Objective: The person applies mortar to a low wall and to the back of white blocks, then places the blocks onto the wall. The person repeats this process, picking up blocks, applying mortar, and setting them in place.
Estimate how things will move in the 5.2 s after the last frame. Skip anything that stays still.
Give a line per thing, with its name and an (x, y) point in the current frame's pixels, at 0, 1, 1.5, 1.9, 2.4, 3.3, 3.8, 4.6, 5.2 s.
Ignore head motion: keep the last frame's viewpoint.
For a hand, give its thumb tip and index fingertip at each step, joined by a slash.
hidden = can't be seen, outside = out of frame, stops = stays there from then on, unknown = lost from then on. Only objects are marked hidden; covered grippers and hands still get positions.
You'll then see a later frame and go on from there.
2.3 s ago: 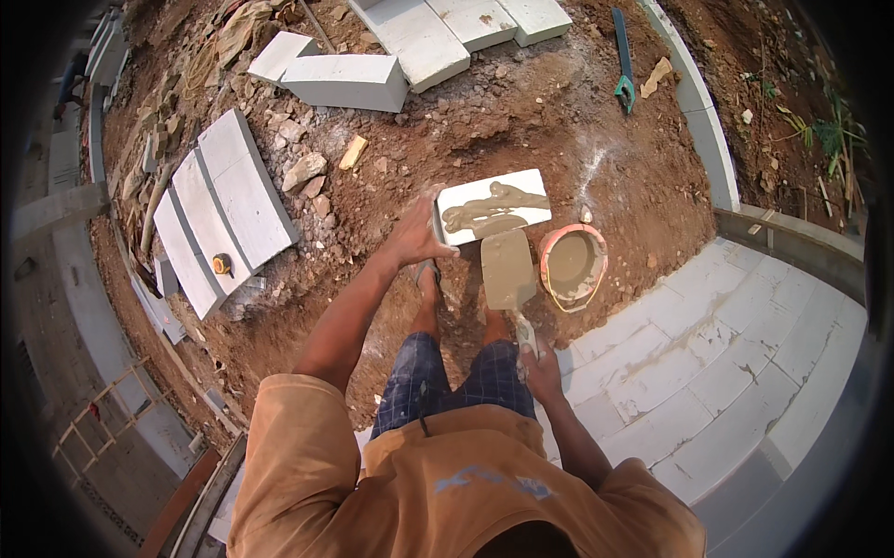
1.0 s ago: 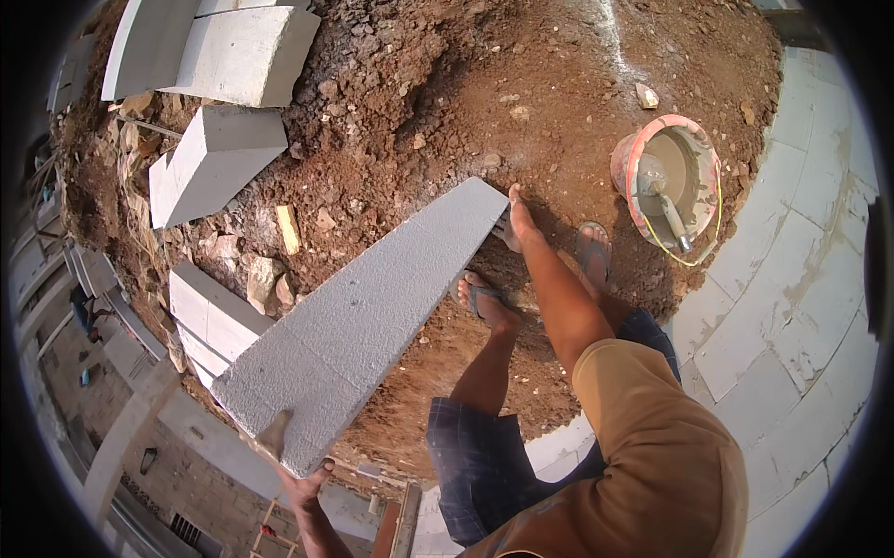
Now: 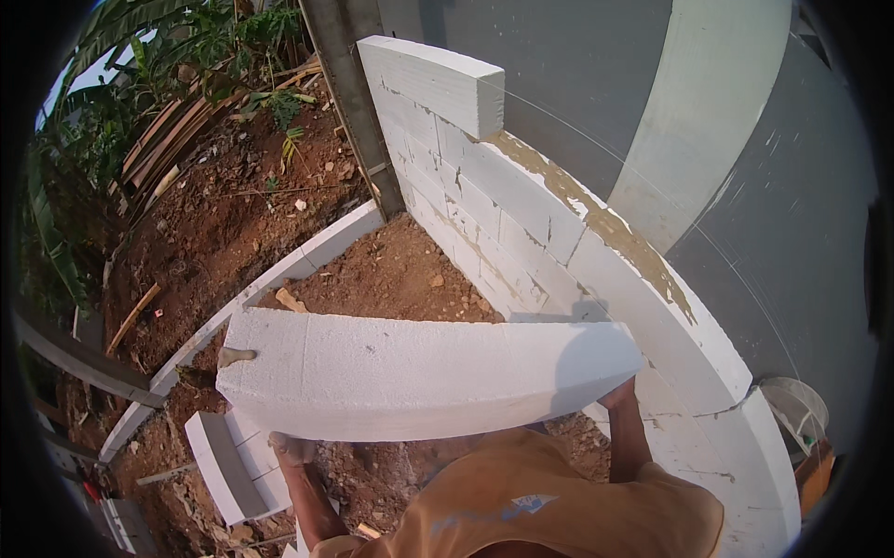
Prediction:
large white concrete block: (426, 374) (625, 225) (602, 174) (596, 173) (591, 187) (580, 216) (584, 177) (590, 175) (581, 175)
left hand: (276, 439)/(279, 389) (501, 180)/(508, 192) (500, 150)/(501, 167) (495, 155)/(493, 175) (484, 152)/(483, 169) (472, 128)/(462, 142) (502, 80)/(501, 77) (498, 81)/(500, 77) (493, 84)/(494, 79)
right hand: (625, 340)/(599, 329) (748, 315)/(735, 310) (737, 288)/(739, 279) (733, 286)/(736, 279) (725, 303)/(724, 294) (727, 313)/(721, 302) (726, 294)/(716, 281) (736, 309)/(725, 295) (761, 336)/(749, 311)

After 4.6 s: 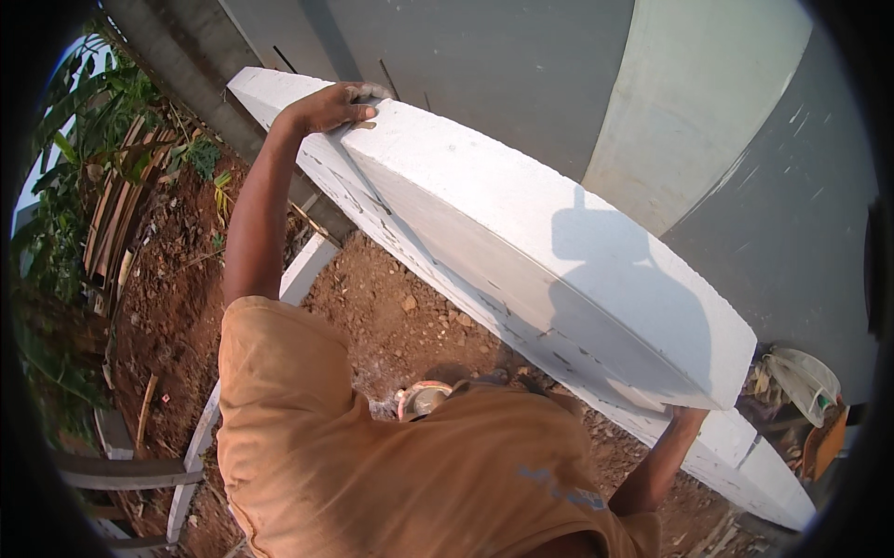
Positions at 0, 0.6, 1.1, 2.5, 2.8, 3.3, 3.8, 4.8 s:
large white concrete block: (552, 251) (538, 250) (548, 246) (579, 275) (600, 280) (586, 273) (561, 261) (551, 234)
left hand: (380, 115)/(388, 97) (379, 115)/(384, 100) (381, 107)/(384, 93) (362, 105)/(366, 89) (482, 90)/(479, 49) (577, 182)/(565, 132) (582, 189)/(573, 140) (544, 140)/(521, 90)
right hand: (746, 389)/(736, 350) (768, 418)/(762, 368) unknown

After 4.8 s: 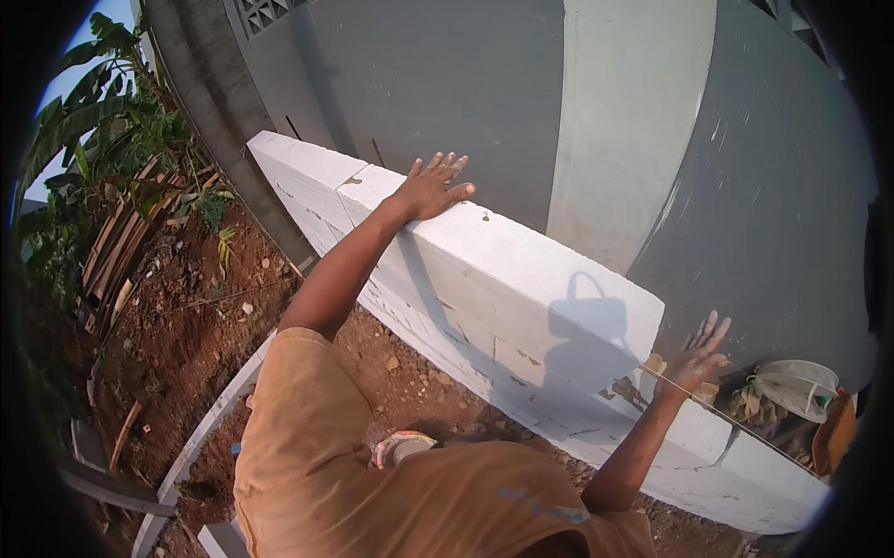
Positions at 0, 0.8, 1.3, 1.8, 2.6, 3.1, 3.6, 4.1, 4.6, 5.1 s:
large white concrete block: (496, 272) (501, 280) (507, 287) (511, 289) (502, 287) (510, 279) (536, 297) stops
left hand: (474, 191)/(462, 158) (446, 176)/(427, 153) (437, 175)/(420, 153) unknown
right hand: (724, 355)/(716, 312) (676, 334)/(668, 295) (678, 347)/(673, 304) (692, 347)/(682, 314) (654, 332)/(632, 308) (650, 327)/(628, 306) (575, 421)/(587, 395) (566, 515)/(573, 516) (460, 459)/(466, 457) (398, 464)/(399, 463)

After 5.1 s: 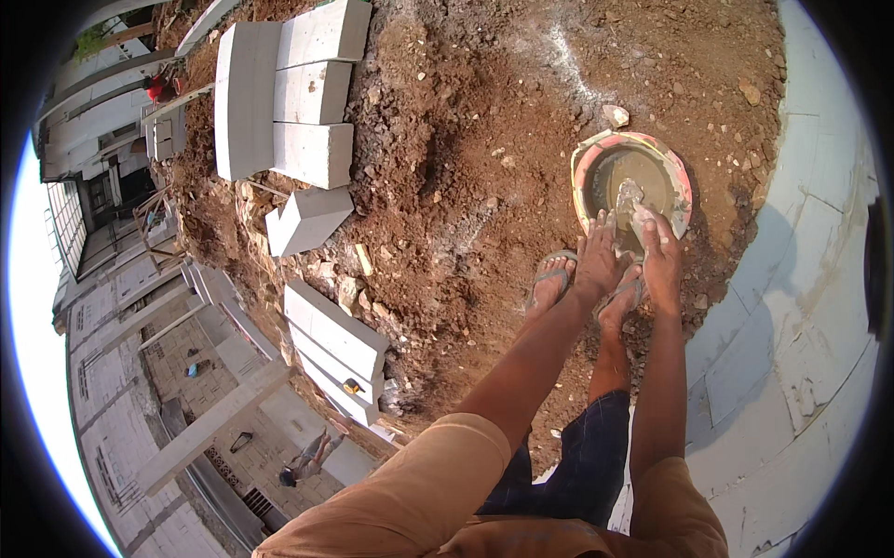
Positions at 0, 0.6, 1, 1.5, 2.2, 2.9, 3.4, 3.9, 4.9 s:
mortar trowel with pale handle: (633, 204) (629, 203) (629, 216) (643, 226) (605, 353) (616, 498) (564, 555) hidden hidden
pink mortar bucket with yellow handle: (630, 193) (631, 195) (631, 196) (636, 206) (601, 321) (587, 477) (571, 492) (568, 465) (399, 377)
left hand: (634, 256)/(608, 214) (594, 209)/(581, 201) (597, 210)/(591, 219) (600, 229)/(599, 234) (538, 334)/(524, 331) (531, 498)/(524, 487) (527, 506)/(522, 499) (513, 474)/(513, 466) (381, 392)/(390, 389)
right hand: (648, 218)/(643, 206) (624, 241)/(639, 227) (647, 248)/(646, 239) (654, 261)/(656, 253) (574, 412)/(593, 389) (578, 518)/(594, 509) outside/(556, 553) outside unknown

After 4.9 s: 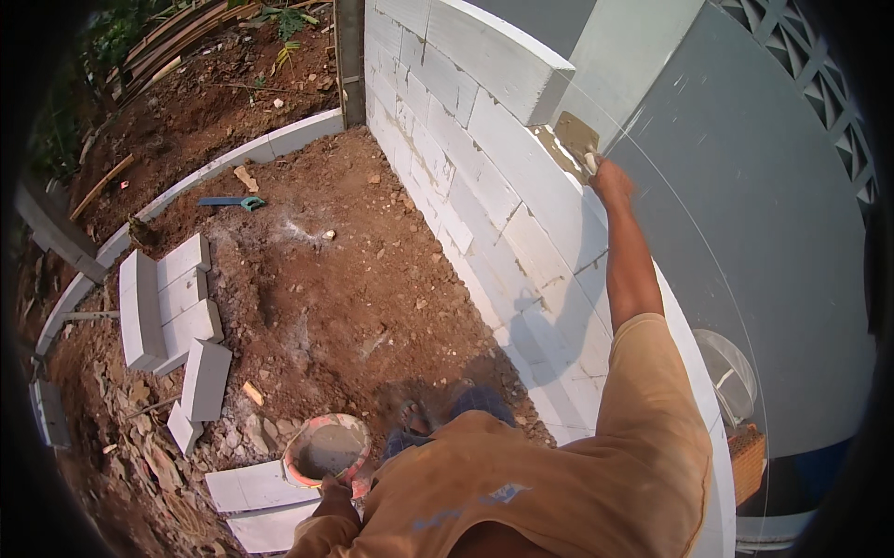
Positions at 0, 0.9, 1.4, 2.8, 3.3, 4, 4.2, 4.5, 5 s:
mortar trowel with pale handle: (580, 142) (445, 356) (563, 298) (616, 225) (513, 342) (675, 288) (686, 318) (686, 294) (597, 305)
pink mortar bucket with yellow handle: (330, 449) (429, 365) (464, 346) (469, 348) (479, 340) (483, 333) (484, 336) (479, 334) (485, 338)
left hand: (325, 467)/(333, 467) (410, 391)/(408, 395) (439, 366)/(435, 371) (450, 378)/(449, 383) (459, 374)/(458, 376) (458, 364)/(454, 367) (459, 363)/(453, 368) (452, 364)/(448, 366) (458, 371)/(456, 376)
right hand: (592, 175)/(599, 154) (467, 379)/(463, 371) (589, 336)/(581, 315) (624, 279)/(628, 254) (539, 366)/(534, 352) (688, 336)/(694, 315) (697, 370)/(705, 347) (686, 352)/(697, 327) (614, 353)/(615, 325)

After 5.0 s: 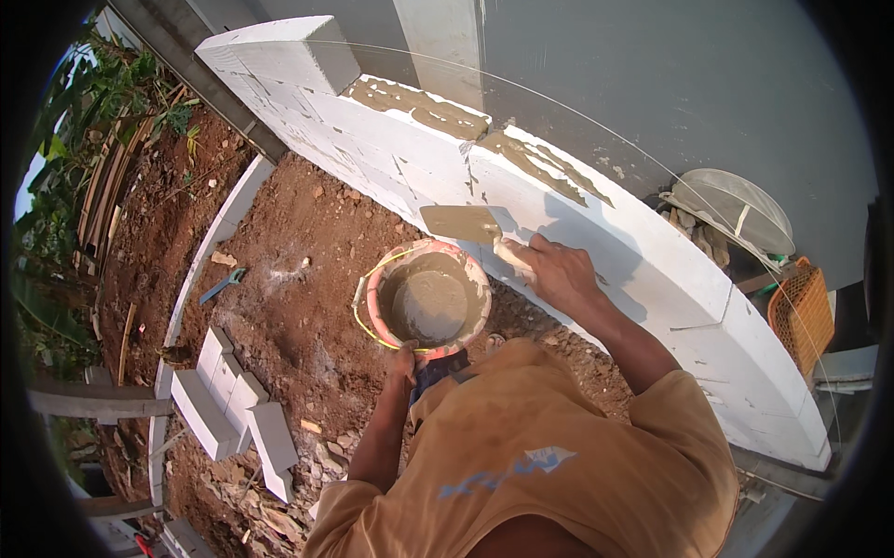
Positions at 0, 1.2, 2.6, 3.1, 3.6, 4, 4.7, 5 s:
mortar trowel with pale handle: (476, 230) (600, 166) (611, 166) (460, 287) (504, 292) (668, 227) (701, 228) (647, 327)
pink mortar bucket with yellow handle: (427, 299) (428, 291) (426, 297) (437, 311) (447, 328) (447, 359) (456, 441) (480, 442)
left hand: (414, 341)/(416, 346) (409, 330)/(411, 331) (408, 336)/(408, 337) (420, 352)/(420, 352) (423, 358)/(420, 358) (426, 393)/(425, 390) (463, 446)/(461, 445) (484, 453)/(479, 451)
right hand: (530, 272)/(511, 242) (636, 220)/(640, 190) (641, 242)/(646, 205) (496, 312)/(481, 302) (554, 328)/(546, 303) (700, 294)/(705, 261) (712, 292)/(719, 257) (666, 368)/(669, 344)

